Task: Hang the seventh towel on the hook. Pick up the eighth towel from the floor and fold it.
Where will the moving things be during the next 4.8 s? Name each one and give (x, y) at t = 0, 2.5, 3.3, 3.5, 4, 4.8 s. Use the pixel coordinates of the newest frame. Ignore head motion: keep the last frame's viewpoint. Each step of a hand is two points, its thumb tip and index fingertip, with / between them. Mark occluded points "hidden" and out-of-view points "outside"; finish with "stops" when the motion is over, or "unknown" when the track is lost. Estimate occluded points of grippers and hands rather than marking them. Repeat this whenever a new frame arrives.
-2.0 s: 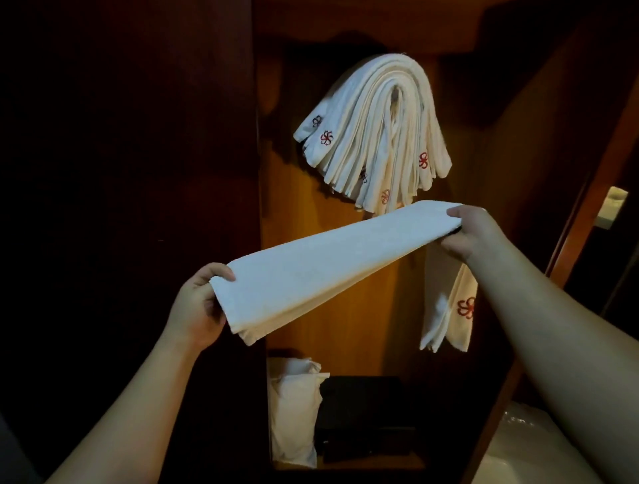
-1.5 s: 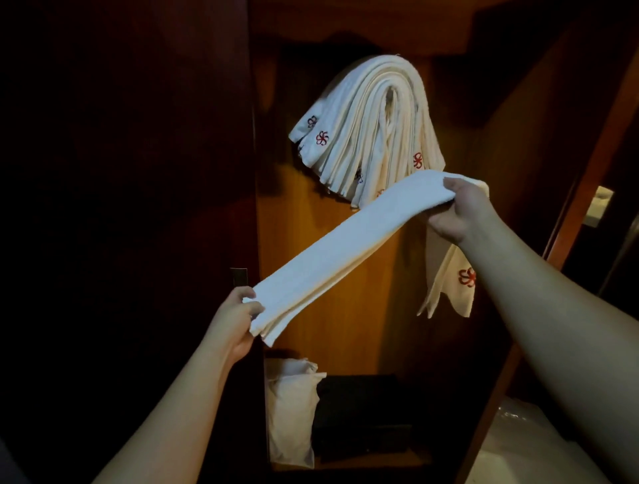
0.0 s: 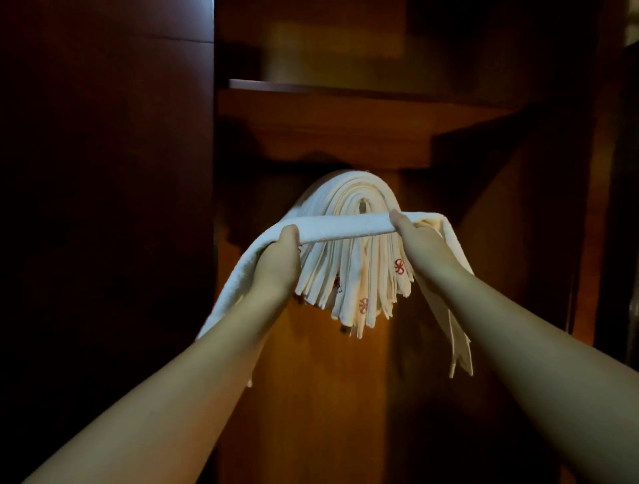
white towel with red flower: (344, 226) (371, 176) stops
left hand: (292, 228)/(305, 240) (331, 350)/(317, 345) outside outside outside outside
right hand: (392, 211)/(390, 234) (410, 339)/(412, 341) outside outside outside outside

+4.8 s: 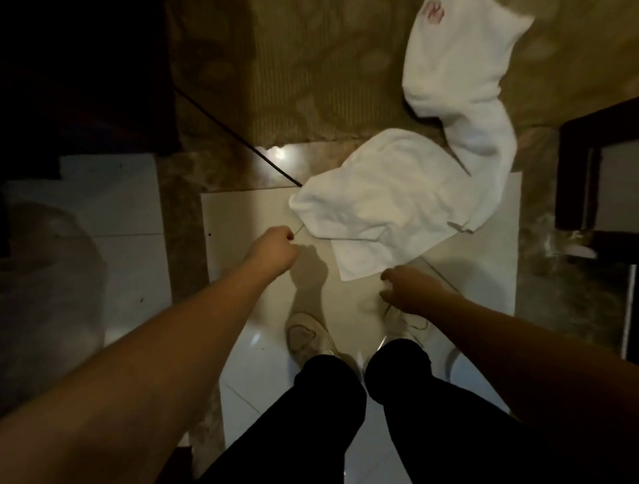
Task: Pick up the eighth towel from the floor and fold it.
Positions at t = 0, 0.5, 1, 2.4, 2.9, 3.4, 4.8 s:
left hand: (296, 245)/(292, 239) (295, 231)/(303, 220) (321, 232)/(321, 232) unknown
right hand: (379, 293)/(383, 277) (375, 277)/(368, 269) (428, 268)/(427, 263) unknown

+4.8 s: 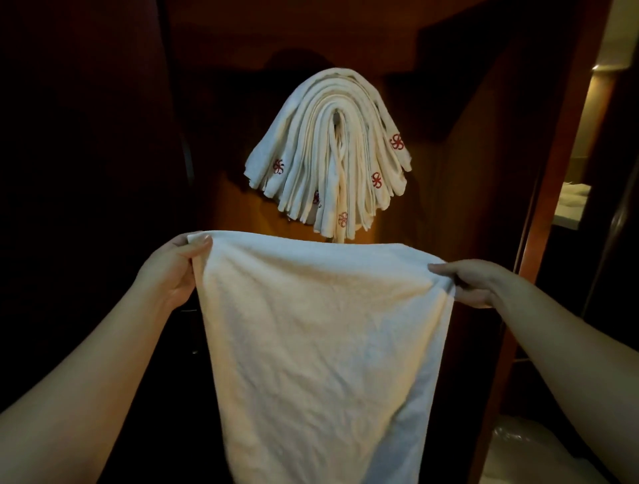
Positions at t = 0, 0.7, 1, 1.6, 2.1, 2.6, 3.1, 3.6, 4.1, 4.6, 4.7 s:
white towel with blue flower: (324, 354) (297, 391) (299, 410) (345, 470) outside outside (346, 482) (317, 446) (331, 398) (334, 414) (335, 427)
left hand: (211, 236)/(216, 235) (213, 246)/(218, 250) (213, 258)/(221, 258) (301, 373)/(307, 372) (343, 406)/(361, 412) (316, 404)/(316, 376) (276, 378)/(281, 375) (276, 349)/(281, 343) (290, 305)/(278, 309) (288, 293)/(299, 294) (295, 299)/(307, 302)
right hand: (426, 275)/(429, 277) (416, 344)/(421, 348) (411, 325)/(409, 327) (377, 374)/(368, 393) (333, 429)/(322, 424) (350, 399)/(340, 413) (377, 373)/(370, 382) (378, 360)/(377, 366) (396, 301)/(391, 305) (394, 295)/(383, 286) (382, 335)/(366, 325)

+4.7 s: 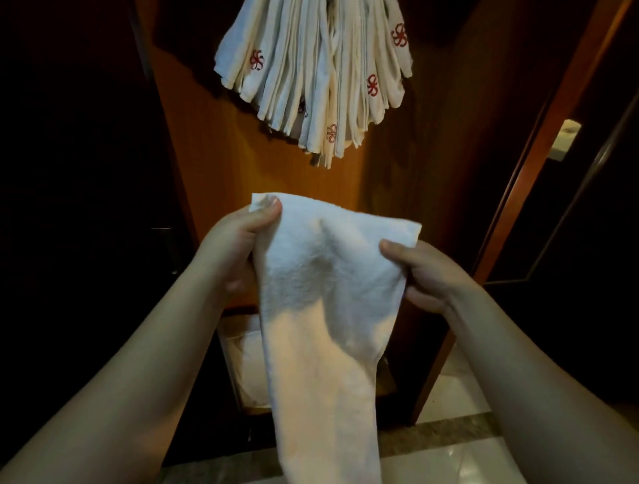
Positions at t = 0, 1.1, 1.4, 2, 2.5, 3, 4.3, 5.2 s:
white towel with blue flower: (324, 329) (339, 357) (337, 342) (340, 337) (363, 315) (334, 327) (347, 315) (342, 309)
left hand: (282, 204)/(296, 209) (321, 271)/(339, 271) (281, 238)/(294, 247) (361, 198)/(356, 201) (334, 239)/(324, 229) (322, 232)/(304, 234) (341, 239)/(351, 237) (309, 181)/(291, 186)
right hand: (377, 242)/(357, 236) (351, 266)/(334, 278) (388, 255)/(367, 258) (350, 218)/(320, 227) (375, 192)/(342, 205) (350, 235)/(351, 232) (386, 164)/(378, 154) (357, 312)/(336, 304)

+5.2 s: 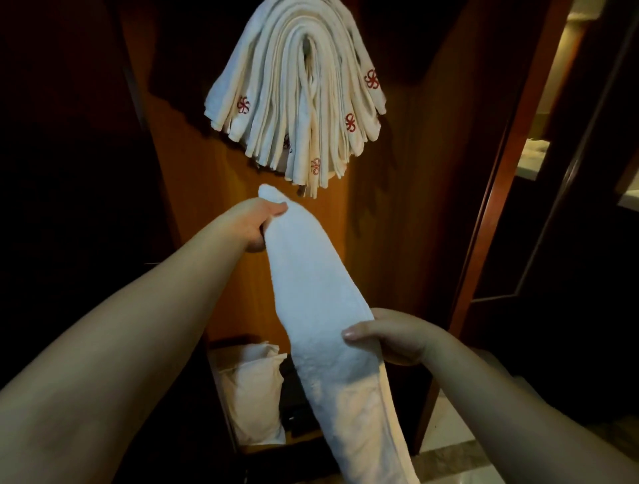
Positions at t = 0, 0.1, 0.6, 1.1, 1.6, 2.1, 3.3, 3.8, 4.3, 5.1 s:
white towel with blue flower: (329, 334) (337, 334) (352, 236) (353, 198) (367, 228) (344, 235) (352, 223) (311, 184) (309, 135) outside
left hand: (294, 213)/(277, 219) (293, 223)/(287, 234) (294, 227)/(290, 225) (325, 255)/(328, 241) (254, 293)/(257, 288) (220, 275)/(227, 261) (264, 358)/(262, 341) (297, 247)/(330, 250) (251, 183)/(275, 199) outside
right hand: (341, 336)/(322, 329) (348, 320)/(327, 316) (363, 195)/(347, 208) (366, 154)/(363, 174) (429, 173)/(430, 178) (431, 194)/(433, 186) (394, 188)/(382, 197) (319, 151)/(320, 177) (337, 101)/(328, 134) outside/(369, 8)

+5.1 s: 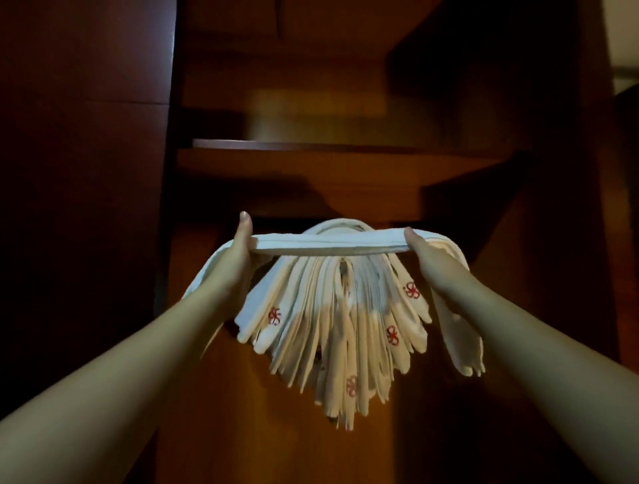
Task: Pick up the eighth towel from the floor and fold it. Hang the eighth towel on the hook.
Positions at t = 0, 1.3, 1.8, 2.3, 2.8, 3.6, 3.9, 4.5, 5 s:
white towel with blue flower: (334, 242) (341, 215) (342, 215) (342, 215) hidden hidden hidden hidden hidden
left hand: (252, 213)/(280, 242) (282, 230)/(296, 247) unknown
right hand: (407, 226)/(405, 242) (386, 232)/(374, 237) unknown

